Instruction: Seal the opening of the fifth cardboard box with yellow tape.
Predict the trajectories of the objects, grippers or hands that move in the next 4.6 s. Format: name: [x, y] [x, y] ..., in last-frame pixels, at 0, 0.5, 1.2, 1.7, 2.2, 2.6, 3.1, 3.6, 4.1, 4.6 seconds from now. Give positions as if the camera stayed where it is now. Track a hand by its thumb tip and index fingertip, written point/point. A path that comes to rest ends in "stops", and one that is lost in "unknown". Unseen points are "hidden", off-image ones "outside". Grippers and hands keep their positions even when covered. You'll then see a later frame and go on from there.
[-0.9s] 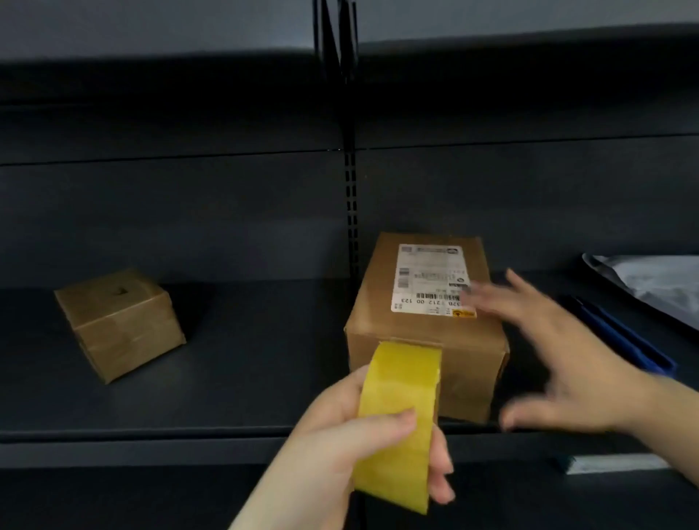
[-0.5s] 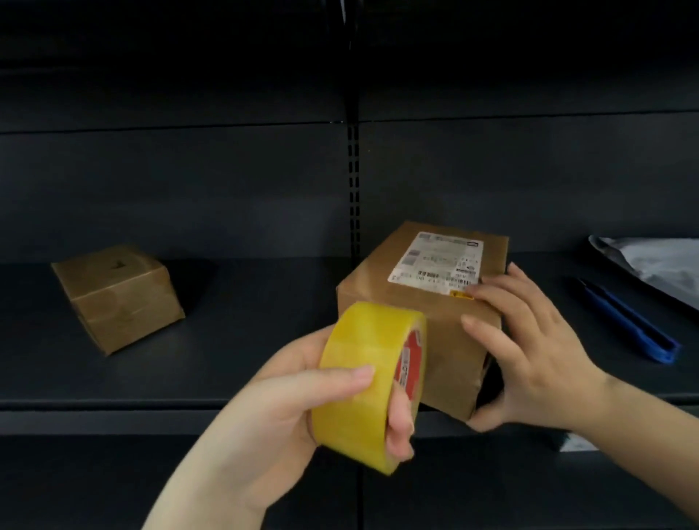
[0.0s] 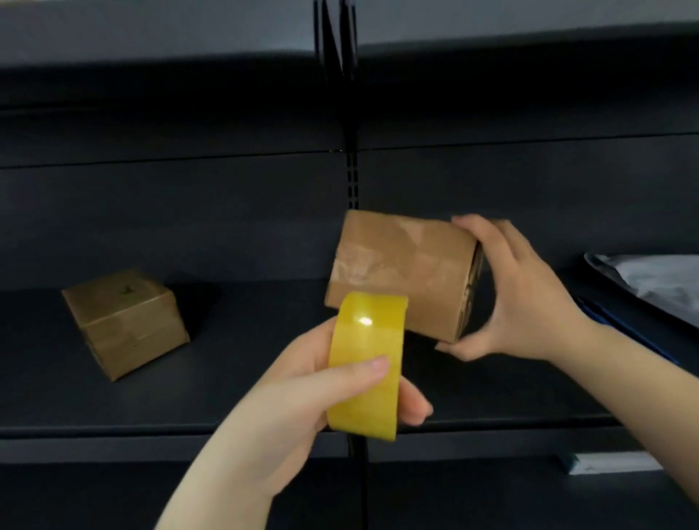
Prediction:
yellow tape roll: [367, 365] [382, 348] [393, 348] [424, 362] [428, 398] [418, 406] [415, 364] [428, 359] [440, 348] [447, 359]
long brown cardboard box with shipping label: [406, 278] [419, 268] [418, 273] [427, 260] [422, 314] [423, 308] [421, 290] [426, 282] [425, 277] [433, 265]
left hand: [392, 368]/[409, 345] [385, 299]/[421, 325] [428, 351]/[433, 332] [460, 344]/[454, 351] [453, 363]/[458, 374] [442, 366]/[449, 388] [432, 333]/[441, 338] [441, 354]/[409, 285] [457, 344]/[430, 305] [450, 358]/[446, 318]
right hand: [439, 349]/[447, 218] [457, 247]/[461, 173] [467, 186]/[465, 175] [467, 171]/[448, 202] [441, 233]/[440, 268] [469, 220]/[465, 198] [405, 272]/[425, 249] [408, 273]/[421, 248] [411, 252]/[420, 242] [415, 249]/[419, 238]

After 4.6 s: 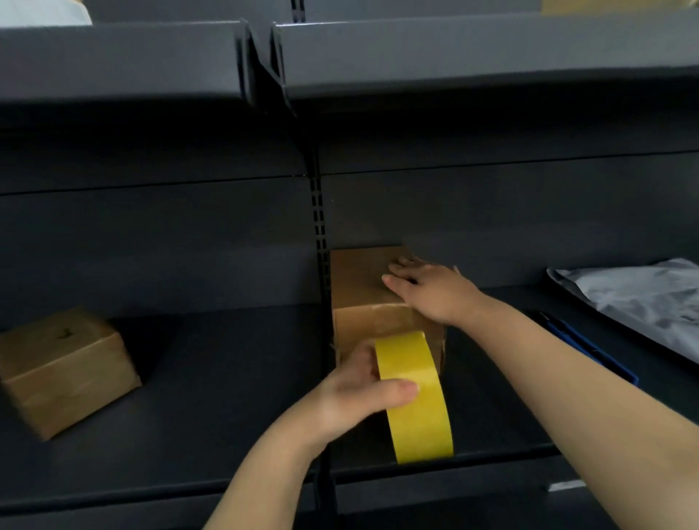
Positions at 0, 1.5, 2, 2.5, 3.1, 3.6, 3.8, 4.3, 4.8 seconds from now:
yellow tape roll: [414, 397] [428, 403] [429, 400] [427, 401] [429, 401] [425, 402] [425, 403] [423, 404] [381, 434]
blue utility knife: [589, 348] [476, 314] [526, 340] [568, 362] [456, 323] [539, 336] [533, 361] [542, 361] [555, 361]
left hand: [416, 400]/[414, 349] [436, 373]/[399, 286] [438, 365]/[401, 285] [435, 363]/[400, 283] [436, 366]/[399, 283] [433, 365]/[399, 283] [434, 364]/[398, 281] [428, 364]/[394, 282] [380, 393]/[368, 327]
right hand: [382, 275]/[387, 262] [504, 327]/[466, 289] unknown

